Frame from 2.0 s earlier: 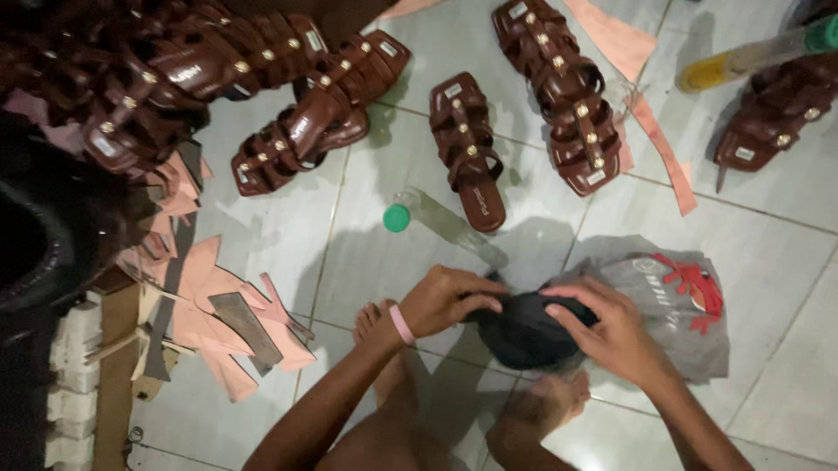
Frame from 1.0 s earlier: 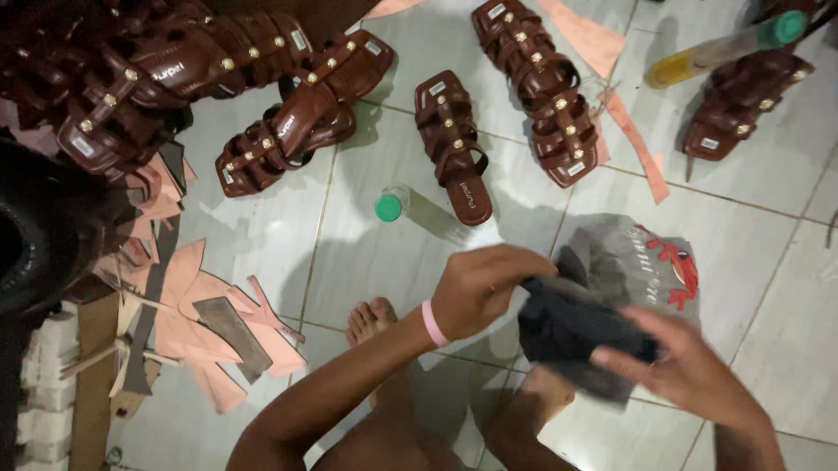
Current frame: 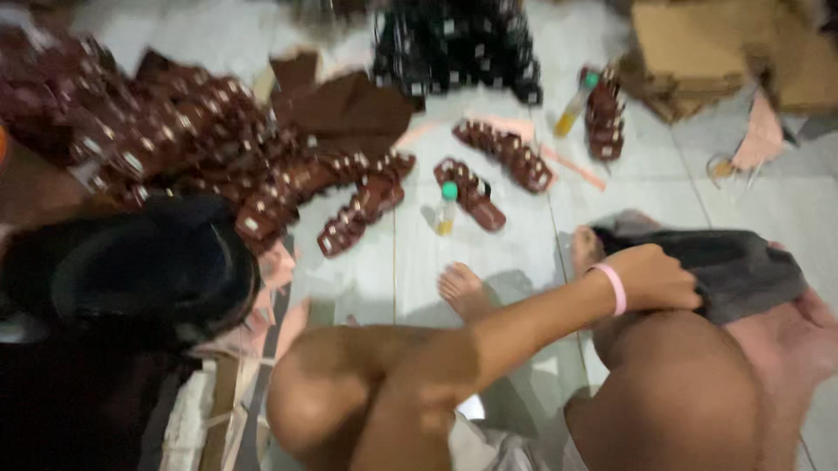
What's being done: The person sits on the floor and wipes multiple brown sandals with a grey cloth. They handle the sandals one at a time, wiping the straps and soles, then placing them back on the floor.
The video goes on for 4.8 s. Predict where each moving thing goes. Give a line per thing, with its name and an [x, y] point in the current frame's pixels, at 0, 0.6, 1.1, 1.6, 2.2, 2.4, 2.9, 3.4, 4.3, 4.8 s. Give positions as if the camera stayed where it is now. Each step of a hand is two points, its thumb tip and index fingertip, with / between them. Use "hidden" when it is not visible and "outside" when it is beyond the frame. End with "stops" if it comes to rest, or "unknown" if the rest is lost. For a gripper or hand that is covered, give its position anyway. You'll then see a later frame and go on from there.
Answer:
grey cloth with red print: [707, 268] [720, 272] [698, 288] [635, 229] [637, 218] [645, 216] [632, 237] [624, 219] [642, 216] [635, 211]
small clear bottle with green cap: [446, 209] [446, 209] [446, 209] [509, 214] [563, 197] [583, 202] [631, 182] [552, 148] [565, 119] [565, 119]
brown studded sandal: [471, 195] [471, 195] [471, 195] [471, 195] [471, 195] [471, 195] [489, 169] [496, 169] [532, 167] [529, 156]
left hand: [680, 296]/[676, 299] [530, 256]/[528, 243] [497, 226]/[462, 201] [508, 232]/[504, 217] [552, 250]/[532, 204] [489, 195]/[461, 196] [482, 177]/[486, 173] [486, 183]/[487, 174] [535, 206]/[507, 190] [529, 203]/[514, 177]
right hand: [808, 283]/[768, 248] [582, 241]/[586, 233] [560, 239]/[563, 242] [546, 258]/[561, 262] [553, 222]/[572, 204] [604, 219]/[624, 213] [671, 197]/[666, 198] [551, 169]/[566, 168] [551, 242]/[561, 233] [559, 243]/[560, 227]

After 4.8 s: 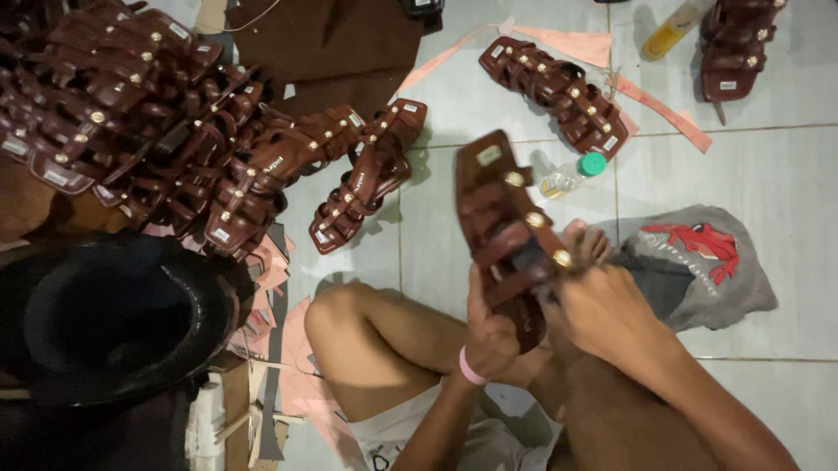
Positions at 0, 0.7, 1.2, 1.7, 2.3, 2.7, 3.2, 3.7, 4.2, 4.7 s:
grey cloth with red print: [681, 272] [677, 276] [674, 276] [665, 267] [680, 268] [680, 271] [681, 270] [666, 270] [660, 267] [652, 272]
brown studded sandal: [508, 235] [502, 228] [504, 220] [478, 243] [465, 258] [461, 268] [449, 262] [401, 245] [329, 268] hidden
left hand: [494, 325]/[497, 241] [434, 302]/[478, 236] [423, 273]/[478, 234] [449, 291]/[491, 252] [443, 304]/[452, 240] [463, 309]/[463, 237] [478, 296]/[471, 222] [497, 293]/[452, 202] [488, 261]/[441, 194] [486, 251]/[434, 191]
right hand: [567, 303]/[572, 278] [546, 338]/[563, 322] [587, 350]/[576, 331] [564, 287]/[561, 268] [572, 295]/[560, 268] [559, 288]/[552, 274] [564, 267]/[563, 258] [567, 279]/[585, 268] [560, 280]/[557, 261] [548, 306]/[555, 292]

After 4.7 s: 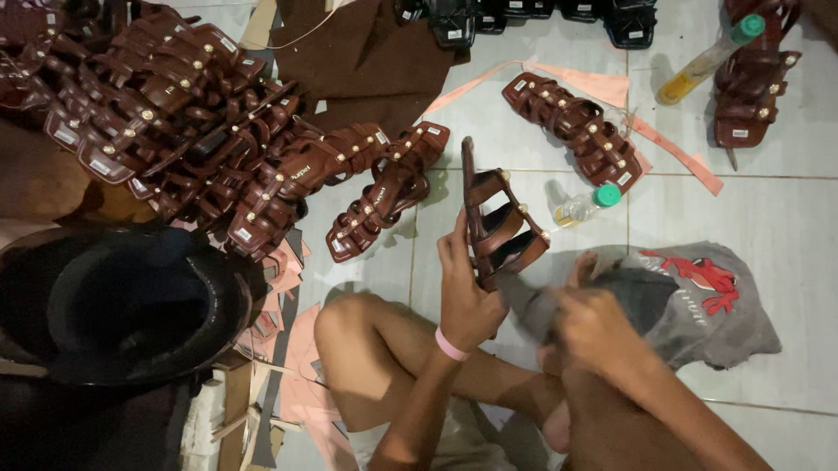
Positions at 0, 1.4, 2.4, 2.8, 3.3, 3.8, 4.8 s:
grey cloth with red print: [668, 304] [698, 307] [667, 294] [659, 284] [651, 282] [647, 288] [648, 296]
brown studded sandal: [498, 222] [486, 250] [507, 233] [518, 229] [510, 255] [491, 248] [498, 242]
left hand: [508, 269]/[463, 207] [466, 263]/[470, 233] [498, 244]/[497, 224] [508, 240]/[508, 219] [506, 265]/[491, 225] [459, 289]/[447, 250] [471, 296]/[465, 262]
right hand: [562, 330]/[569, 317] [570, 261]/[584, 252] [526, 267]/[540, 263] [548, 269]/[556, 264] [540, 280]/[546, 271] [540, 295]/[545, 285] [509, 281]/[514, 272]

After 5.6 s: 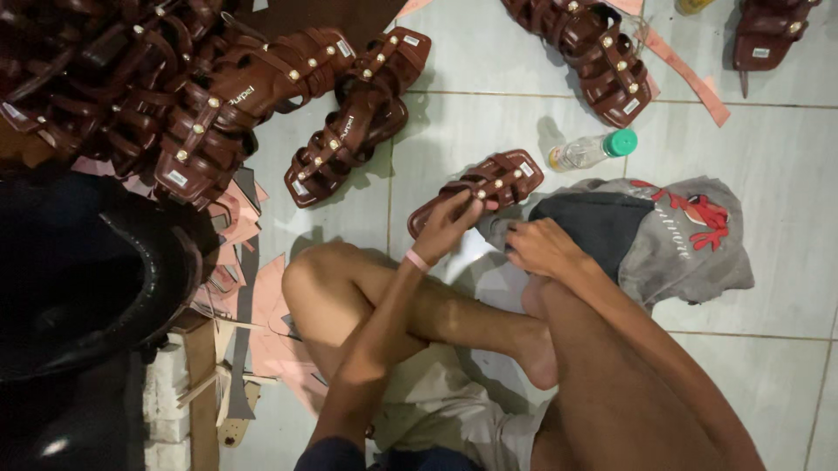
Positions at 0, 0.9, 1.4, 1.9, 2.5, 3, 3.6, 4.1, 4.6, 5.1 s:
grey cloth with red print: [642, 239] [649, 243] [657, 242] [682, 261] [655, 255] [673, 250] [698, 239] [679, 240] [702, 226] [684, 227]
small clear bottle with green cap: [591, 150] [591, 150] [591, 150] [604, 161] [674, 157] [793, 208] [763, 162] [749, 162] [755, 169] [743, 167]
brown studded sandal: [478, 192] [497, 191] [485, 186] [443, 155] [457, 156] stops
brown studded sandal: [606, 72] [606, 72] [606, 72] [606, 72] [606, 72] [606, 72] [622, 72] [587, 185] [629, 265] [542, 192]
left hand: [474, 205]/[485, 198] [410, 180]/[480, 184] [399, 174]/[470, 167] [457, 197]/[455, 172] [389, 196]/[373, 185] [524, 112]/[509, 87] [592, 78]/[613, 39] [586, 179]/[603, 149] [587, 240]/[618, 209] [526, 243]/[531, 201]
right hand: [513, 257]/[518, 246] [510, 240]/[514, 228] [549, 229]/[573, 219] [612, 166]/[652, 147] [695, 150]/[710, 172] [832, 223]/[798, 214] [774, 158]/[806, 162] [760, 180]/[781, 176] [768, 180]/[790, 184] [774, 188]/[775, 183]

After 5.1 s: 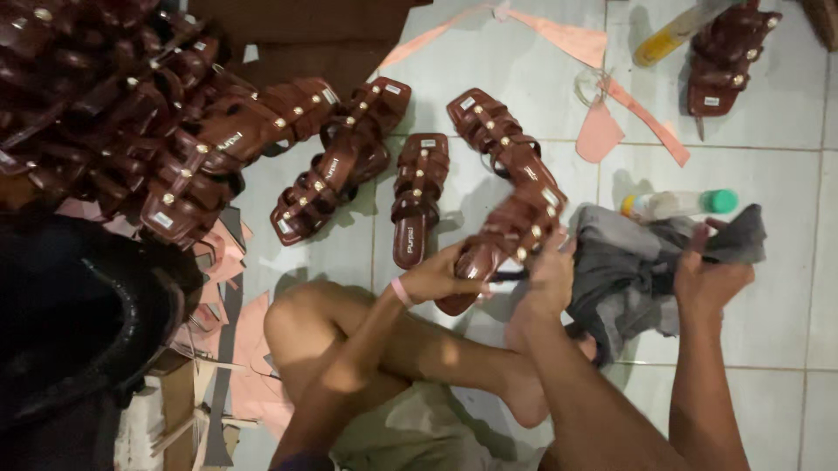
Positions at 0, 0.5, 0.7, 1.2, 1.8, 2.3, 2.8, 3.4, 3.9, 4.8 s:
grey cloth with red print: [635, 275] [631, 277] [631, 275] [632, 278] [629, 292] [635, 291] [633, 297] [641, 298] [639, 303] [649, 295]
brown studded sandal: [504, 245] [500, 214] [506, 211] [499, 219] [478, 238] [476, 261] [481, 252] [483, 251] [478, 249] [497, 229]
left hand: [486, 293]/[490, 254] [440, 224]/[504, 228] [453, 235]/[496, 218] [461, 234]/[492, 217] [479, 257]/[469, 235] [477, 285]/[460, 250] [458, 268]/[460, 241] [456, 270]/[462, 241] [472, 269]/[456, 239] [485, 287]/[469, 239]
right hand: [706, 238]/[706, 233] [563, 302]/[573, 294] [529, 286]/[543, 276] [503, 245]/[519, 252] [507, 266]/[510, 255] [506, 291]/[506, 278] [497, 283]/[517, 296] [498, 267]/[506, 278] [495, 280]/[510, 293] [544, 304]/[561, 294]

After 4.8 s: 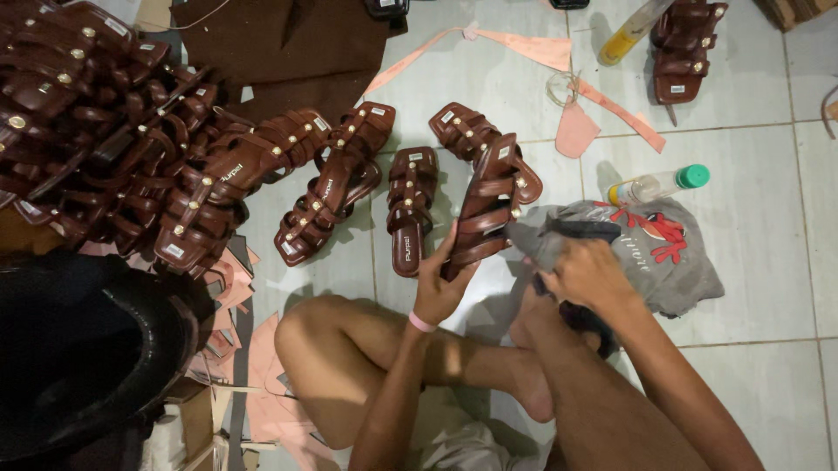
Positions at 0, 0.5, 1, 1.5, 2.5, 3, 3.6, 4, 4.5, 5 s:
small clear bottle with green cap: [657, 186] [657, 186] [657, 186] [657, 186] [657, 186] [658, 186] [627, 195] [566, 163] [565, 171] [565, 171]
brown studded sandal: [483, 209] [480, 209] [467, 224] [471, 226] [482, 268] stops
brown studded sandal: [471, 139] [471, 139] [471, 139] [471, 139] [514, 146] [540, 155] [488, 189] [471, 204] [448, 225] [463, 234]
left hand: [478, 264]/[458, 221] [475, 264]/[455, 223] [448, 261]/[454, 234] [445, 266]/[454, 239] [496, 162]/[468, 157] [514, 187]/[495, 159] [507, 249]/[459, 202] [495, 246]/[456, 204] [500, 286]/[449, 244] [500, 303]/[470, 269]
right hand: [537, 277]/[553, 266] [523, 281]/[538, 276] [540, 262]/[545, 255] [527, 287]/[540, 282] [643, 231]/[648, 233] [659, 182]/[686, 185] [676, 184]/[659, 188] [573, 156]/[595, 164] [566, 248]/[573, 239] [487, 271]/[495, 263]

